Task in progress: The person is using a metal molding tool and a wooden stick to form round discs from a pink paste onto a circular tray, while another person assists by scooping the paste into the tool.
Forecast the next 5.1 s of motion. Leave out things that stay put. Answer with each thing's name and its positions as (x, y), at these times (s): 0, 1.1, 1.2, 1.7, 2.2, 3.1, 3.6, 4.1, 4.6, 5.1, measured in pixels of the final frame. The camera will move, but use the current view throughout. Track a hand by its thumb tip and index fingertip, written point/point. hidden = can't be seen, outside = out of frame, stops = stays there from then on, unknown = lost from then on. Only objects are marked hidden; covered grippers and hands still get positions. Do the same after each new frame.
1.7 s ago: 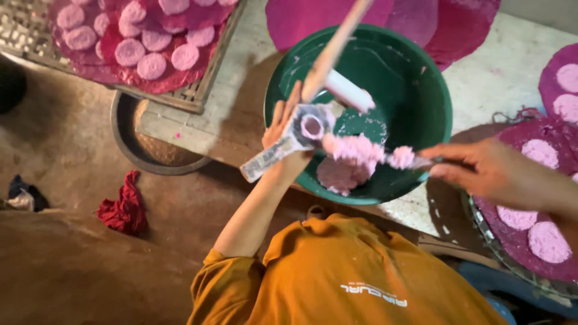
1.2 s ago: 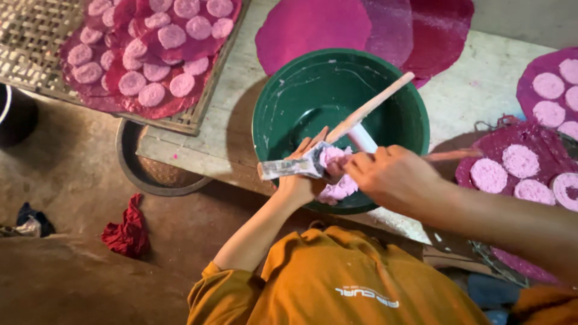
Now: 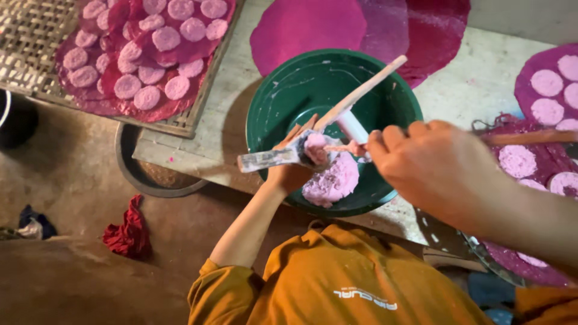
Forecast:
wooden dough press with brass nozzle: (314, 144) (301, 121) (288, 111) (433, 168) outside outside outside outside outside outside
wooden-handled spatula: (461, 142) (338, 150) (335, 155) (339, 166) (343, 177) stops
left hand: (325, 150)/(322, 122) (312, 129)/(278, 86) (300, 127)/(262, 88) (379, 194)/(390, 179) (544, 280)/(543, 257) outside (547, 109)/(561, 110) (537, 145)/(532, 147) (550, 206)/(565, 182) (559, 254)/(569, 232)
right hand: (396, 152)/(387, 135) (350, 167)/(348, 147) (355, 179)/(351, 160) (502, 150)/(511, 95) outside outside outside outside outside outside

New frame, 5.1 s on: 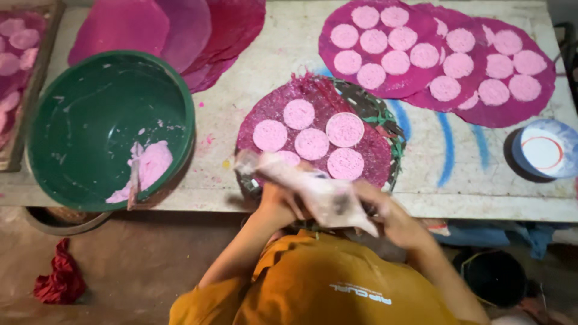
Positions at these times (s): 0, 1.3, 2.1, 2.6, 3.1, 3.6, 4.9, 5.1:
wooden dough press with brass nozzle: (316, 194) (150, 205) (160, 217) (160, 132) (214, 64) (210, 86) stops
small ring mold: (344, 129) (385, 141) (226, 92) (233, 102) stops
dark red mesh mat with seven pink discs: (312, 143) (312, 143) (312, 143) (312, 143) (312, 143) (296, 145) (453, 159) (438, 148)
left hand: (320, 194)/(316, 172) (171, 192)/(155, 184) (153, 228)/(139, 213) (119, 183)/(58, 151) (109, 190)/(99, 175) (211, 160)/(211, 144) (405, 107)/(409, 94) (364, 75)/(366, 60)
right hand: (380, 211)/(347, 197) (365, 154)/(399, 118) (207, 95)/(210, 57) (170, 188)/(174, 158) (210, 95)/(231, 68) (311, 118)/(320, 95) (564, 163)/(566, 167) (509, 166)/(535, 160)

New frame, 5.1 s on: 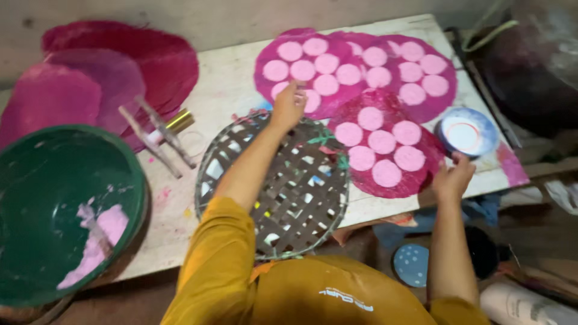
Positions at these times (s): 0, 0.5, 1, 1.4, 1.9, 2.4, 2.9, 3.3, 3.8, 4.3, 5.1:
wooden dough press with brass nozzle: (160, 135) (160, 135) (181, 130) (191, 111) (260, 128) (355, 155) (430, 166) (429, 195) (433, 222) (299, 157) (243, 174)
small ring mold: (191, 144) (191, 144) (191, 144) (191, 144) (191, 144) (191, 144) (191, 144) (191, 144) (170, 152) (224, 197) (224, 197)
bright pink round mesh mat: (50, 101) (50, 101) (50, 101) (47, 116) (79, 111) (132, 56) (273, 159) (286, 172) (285, 166) stops
left hand: (302, 96)/(301, 83) (48, 118)/(43, 106) (83, 111)/(87, 107) (118, 123)/(116, 120) (135, 109)/(134, 103) (147, 83)/(152, 74) (258, 222)/(287, 205) (223, 185)/(221, 182) (183, 164)/(183, 160) (176, 175)/(188, 146) (136, 163)/(152, 163)
right hand: (439, 145)/(456, 135) (339, 138)/(337, 133) (166, 157)/(160, 129) (178, 151)/(200, 113) (226, 188)/(254, 155) (309, 222)/(344, 198) (390, 232)/(417, 209) (422, 253)/(423, 210) (405, 262)/(425, 220) (313, 192)/(297, 200) (230, 179)/(262, 199)

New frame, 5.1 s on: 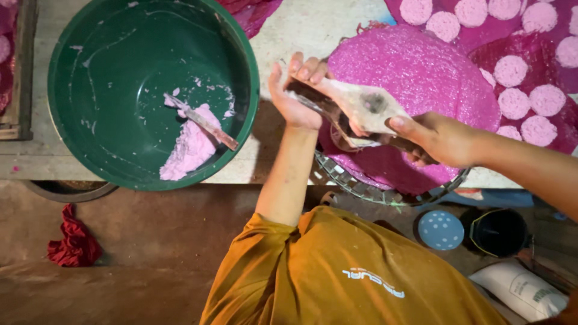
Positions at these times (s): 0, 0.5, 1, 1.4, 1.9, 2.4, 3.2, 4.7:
wooden dough press with brass nozzle: (363, 110) (372, 94) (378, 91) (375, 91) (500, 127) (555, 158) (312, 316) (125, 116)
wooden-handled spatula: (203, 122) (203, 122) (203, 122) (203, 122) (203, 122) (203, 122) (203, 122) (216, 74)
small ring mold: (348, 137) (348, 137) (348, 137) (348, 137) (362, 139) (371, 92) (356, 94) (356, 94)
left hand: (275, 66)/(294, 72) (290, 43)/(307, 54) (304, 43)/(318, 55) (296, 30)/(326, 31) (362, 163)/(356, 107) (379, 115)/(369, 47) (296, 293)/(313, 261) (137, 166)/(147, 146)
right hand: (391, 118)/(397, 147) (399, 110)/(405, 121) (410, 110)/(418, 135) (404, 114)/(397, 116) (514, 191)/(463, 168) (552, 214)/(511, 176) outside/(351, 287) (244, 117)/(232, 97)

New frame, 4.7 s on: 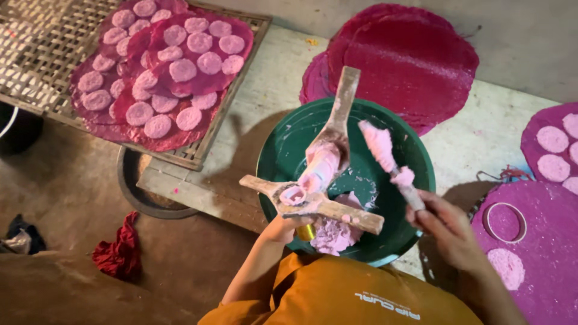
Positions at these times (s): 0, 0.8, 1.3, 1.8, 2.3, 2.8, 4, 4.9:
wooden dough press with brass nozzle: (314, 181) (305, 190) (267, 171) (291, 195) (291, 193) (329, 184) (329, 176) (299, 143)
wooden-handled spatula: (397, 173) (388, 198) (388, 192) (383, 210) (372, 236) (433, 163) (413, 198) (354, 199)
left hand: (310, 220)/(319, 206) (301, 225)/(308, 206) (286, 196)/(281, 186) (301, 194)/(289, 184) (305, 190)/(287, 176) (331, 204)/(323, 159) (338, 197)/(334, 160) (316, 148)/(283, 112)
right hand: (420, 213)/(409, 194) (418, 218)/(409, 195) (415, 210)/(405, 193) (373, 217)/(362, 210) (386, 246)/(355, 236) (401, 188)/(386, 181) (371, 210)/(366, 200) (381, 212)/(371, 191)

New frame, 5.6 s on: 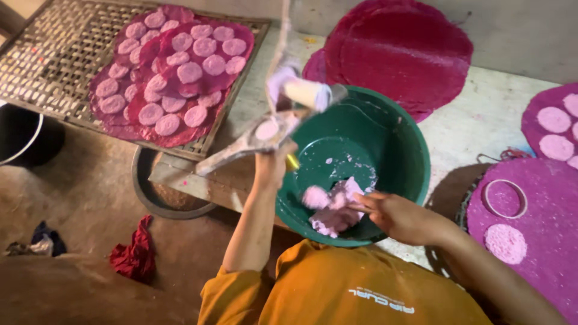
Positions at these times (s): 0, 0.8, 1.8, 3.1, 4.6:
wooden dough press with brass nozzle: (275, 116) (471, 285) outside (532, 210) (544, 200)
wooden-handled spatula: (348, 200) (335, 220) stops
left hand: (295, 144)/(289, 126) (487, 304)/(476, 273) (464, 239)/(459, 204) (458, 150)/(471, 157) (479, 138)/(494, 147)
right hand: (373, 214)/(357, 191) (515, 315)/(535, 296) outside (568, 228)/(558, 261) (573, 220)/(568, 248)

